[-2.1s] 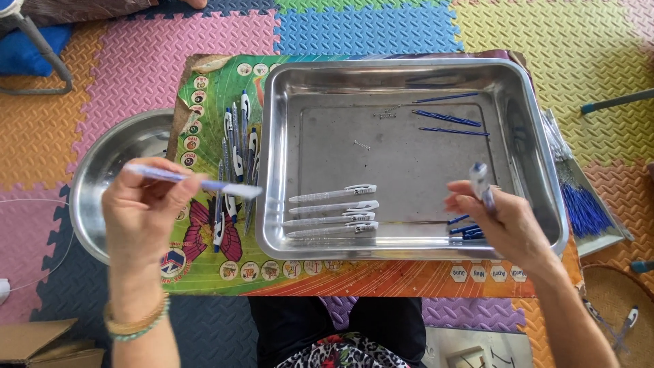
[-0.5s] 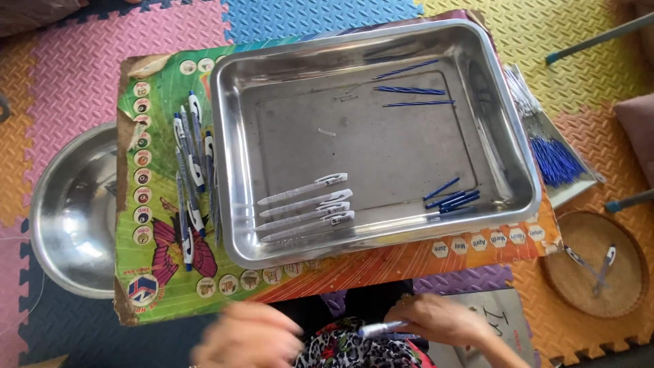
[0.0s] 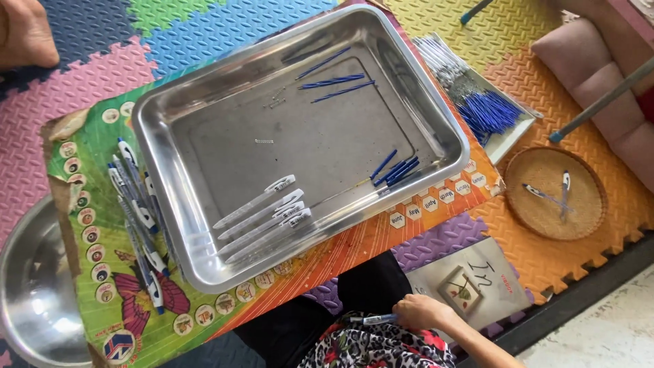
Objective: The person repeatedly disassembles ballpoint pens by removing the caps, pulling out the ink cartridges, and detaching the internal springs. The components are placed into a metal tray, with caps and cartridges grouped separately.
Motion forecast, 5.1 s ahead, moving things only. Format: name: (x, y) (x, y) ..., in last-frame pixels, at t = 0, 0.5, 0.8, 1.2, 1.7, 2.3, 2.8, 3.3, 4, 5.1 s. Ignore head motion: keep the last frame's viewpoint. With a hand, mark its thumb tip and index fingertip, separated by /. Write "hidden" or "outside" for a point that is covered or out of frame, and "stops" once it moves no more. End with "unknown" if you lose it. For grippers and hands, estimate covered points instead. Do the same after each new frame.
white and blue ballpoint pen: (380, 320) (423, 273) (348, 253) (422, 195) (371, 201) (366, 209) (368, 207) (367, 211) (320, 175) (424, 105)
ballpoint pen with clear and white barrel: hidden (367, 263) (286, 207) (280, 231) (290, 241) (297, 243) (297, 247) (297, 245) (290, 252) (265, 241)
blue pen plunger cap: hidden hidden hidden hidden hidden hidden hidden hidden (309, 209) (389, 153)
right hand: (397, 317)/(405, 320) (397, 290)/(379, 289) (342, 249)/(326, 228) (372, 201)/(352, 226) (309, 222)/(312, 215) (301, 230)/(304, 222) (306, 226)/(307, 219) (299, 229)/(303, 225) (306, 200)/(303, 207) (403, 130)/(414, 166)

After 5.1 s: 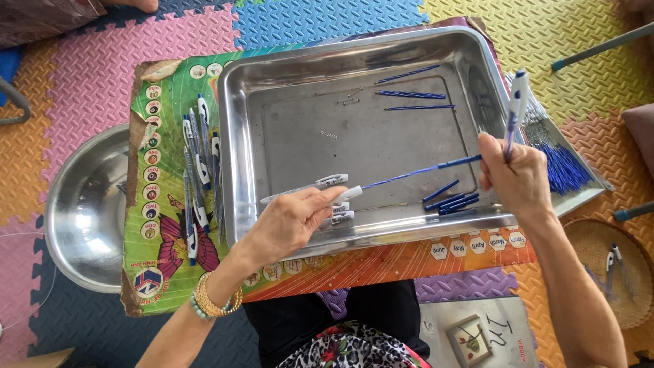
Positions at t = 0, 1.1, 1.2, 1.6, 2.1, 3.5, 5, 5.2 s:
white and blue ballpoint pen: (513, 123) (399, 136) (390, 129) (391, 144) (407, 109) (407, 175) (418, 209) (417, 210)
ballpoint pen with clear and white barrel: (317, 206) (313, 150) (307, 135) (310, 178) (301, 187) stops
ballpoint pen with clear and white barrel: hidden hidden hidden hidden hidden (211, 194) (336, 230) (337, 230)
thin blue ink cartridge: (399, 177) (386, 163) (386, 163) (383, 165) (412, 115) (411, 93) hidden hidden
left hand: (330, 214)/(345, 185) (326, 154)/(331, 152) (317, 143)/(326, 141) (320, 180)/(323, 172) (280, 173)/(278, 144) (174, 187)/(167, 181) (341, 231)/(349, 202) (341, 232)/(348, 201)
right hand: (481, 143)/(481, 181) (413, 147)/(422, 151) (399, 138)/(415, 146) (395, 151)/(394, 142) (431, 112)/(427, 109) (393, 198)/(371, 194) (355, 214)/(360, 208) (354, 214)/(358, 209)

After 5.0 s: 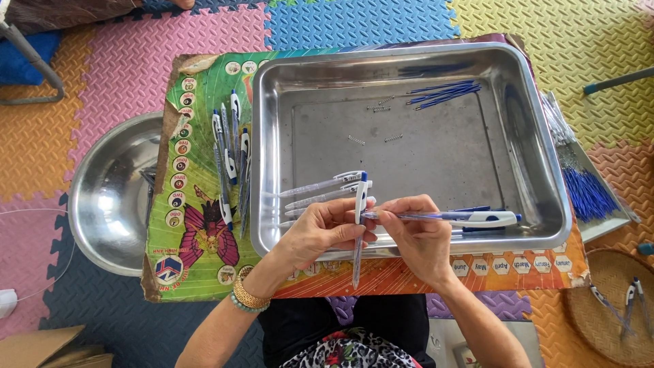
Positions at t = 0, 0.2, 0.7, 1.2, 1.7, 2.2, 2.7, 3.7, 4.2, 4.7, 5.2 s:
white and blue ballpoint pen: (445, 217) (444, 217) (443, 218) (395, 288) (428, 169) (526, 143) (442, 144) (446, 115) (470, 92) (410, 170) (453, 201)
ballpoint pen with clear and white barrel: (360, 230) (360, 230) (359, 230) (354, 230) (357, 234) (345, 239) (358, 188) (348, 123) (365, 126) (321, 185) (326, 183)
thin blue ink cartridge: hidden hidden hidden hidden hidden hidden hidden (413, 135) (443, 119) stops
blue pen plunger cap: hidden hidden hidden hidden (389, 196) (479, 177) (455, 170) (410, 157) (410, 157) (414, 176) (434, 193)
left hand: (365, 231)/(373, 203) (364, 232)/(372, 202) (365, 231)/(373, 206) (367, 228)/(371, 201) (363, 237)/(376, 207) (357, 244)/(371, 207) (365, 193)/(381, 191) (349, 130)/(357, 122) (375, 132)/(382, 119) (338, 190)/(343, 174) (349, 181)/(350, 169)
right hand: (380, 216)/(386, 210) (379, 215)/(384, 211) (380, 216)/(384, 211) (362, 235)/(360, 237) (393, 192)/(384, 193) (506, 156)/(498, 176) (431, 166)/(412, 165) (439, 130)/(437, 132) (465, 112)/(464, 104) (423, 174)/(425, 176) (467, 209)/(458, 200)

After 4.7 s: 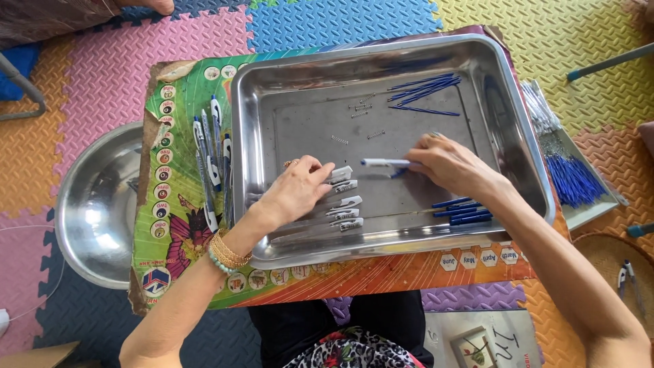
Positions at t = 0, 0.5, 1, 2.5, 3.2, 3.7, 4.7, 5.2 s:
white and blue ballpoint pen: (399, 164) (443, 192) (378, 115) hidden (390, 147) (413, 138) (450, 180) (445, 179)
ballpoint pen with clear and white barrel: hidden hidden hidden (200, 193) (328, 183) (357, 192) stops
blue pen plunger cap: (403, 170) (424, 185) (445, 200) (445, 200) (445, 200) hidden hidden hidden
left hand: (329, 188)/(333, 171) (338, 178)/(339, 166) (349, 118)/(354, 94) (207, 197)/(198, 176) (340, 190)/(331, 179) (353, 197)/(361, 171) (366, 195)/(370, 163) (371, 197)/(371, 164)
right hand: (412, 167)/(414, 169) (457, 199)/(448, 190) (383, 129)/(386, 128) unknown

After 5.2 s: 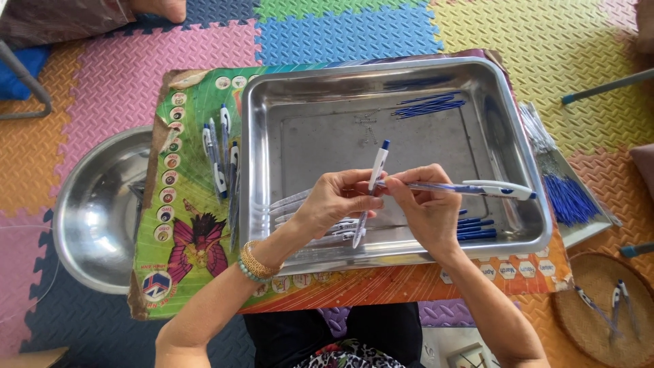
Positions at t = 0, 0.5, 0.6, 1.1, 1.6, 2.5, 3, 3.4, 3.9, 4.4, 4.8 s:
white and blue ballpoint pen: (458, 188) (415, 230) (470, 211) (425, 196) (534, 161) (465, 100) (466, 105) (418, 126) (424, 122) (424, 132) (439, 147)
ballpoint pen with clear and white barrel: (371, 194) (365, 190) (366, 192) (373, 217) (355, 212) (326, 113) (313, 160) (309, 187) stops
ballpoint pen with clear and white barrel: hidden hidden hidden hidden hidden hidden hidden hidden (208, 162) (203, 164) (277, 153)
thin blue ink cartridge: hidden hidden hidden hidden (408, 182) (411, 152) (436, 118) (417, 115) hidden hidden hidden
blue pen plunger cap: hidden hidden hidden hidden (485, 179) (456, 202) stops
left hand: (385, 203)/(384, 172) (374, 196)/(372, 170) (370, 199)/(372, 170) (363, 224)/(383, 189) (358, 219)/(378, 190) (337, 122)/(340, 120) (319, 167)/(327, 162) (297, 173)/(308, 162) (217, 176)/(206, 169) (214, 183)/(203, 176) (289, 164)/(288, 142)
right hand: (380, 181)/(386, 179) (379, 198)/(378, 200) (407, 180)/(404, 187) (406, 180)/(407, 184) (505, 156)/(497, 191) (447, 112)/(444, 111) (458, 119)/(463, 112) (433, 128)/(422, 116) (429, 130)/(420, 114) (422, 136)/(416, 124) (394, 141)/(385, 163)

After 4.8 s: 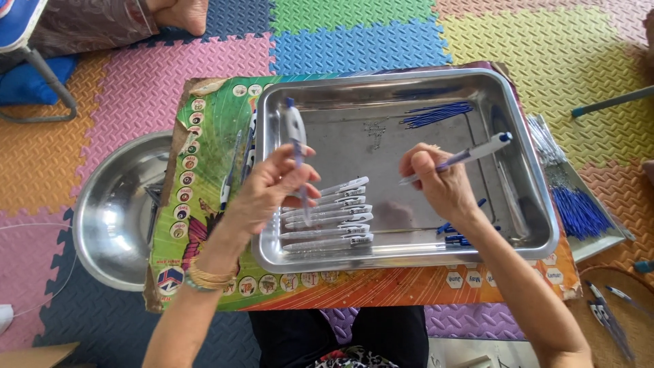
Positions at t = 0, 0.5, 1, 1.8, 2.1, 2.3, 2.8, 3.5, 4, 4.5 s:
white and blue ballpoint pen: (458, 158) (456, 184) (457, 190) (462, 193) (458, 194) (455, 193) (416, 240) (434, 145) (558, 150) (546, 158)
ballpoint pen with clear and white barrel: (299, 160) (369, 189) (373, 193) (374, 197) (374, 197) (373, 198) (372, 200) (368, 214) (364, 212) (372, 199)
blue pen plunger cap: hidden hidden hidden hidden hidden hidden hidden (406, 176) (501, 192) (490, 197)
left hand: (311, 172)/(310, 151) (371, 191)/(382, 170) (374, 197)/(385, 171) (376, 198)/(389, 174) (375, 200)/(386, 174) (377, 201)/(386, 173) (381, 199)/(386, 175) (379, 219)/(392, 186) (374, 215)/(392, 195) (394, 211)/(393, 203)
right hand: (413, 152)/(403, 173) (387, 176)/(396, 172) (386, 181)/(393, 176) (396, 180)/(400, 174) (391, 181)/(397, 177) (389, 181)/(396, 178) (378, 196)/(380, 197) (418, 161)/(410, 175) (526, 169)/(519, 176) (509, 179)/(498, 190)

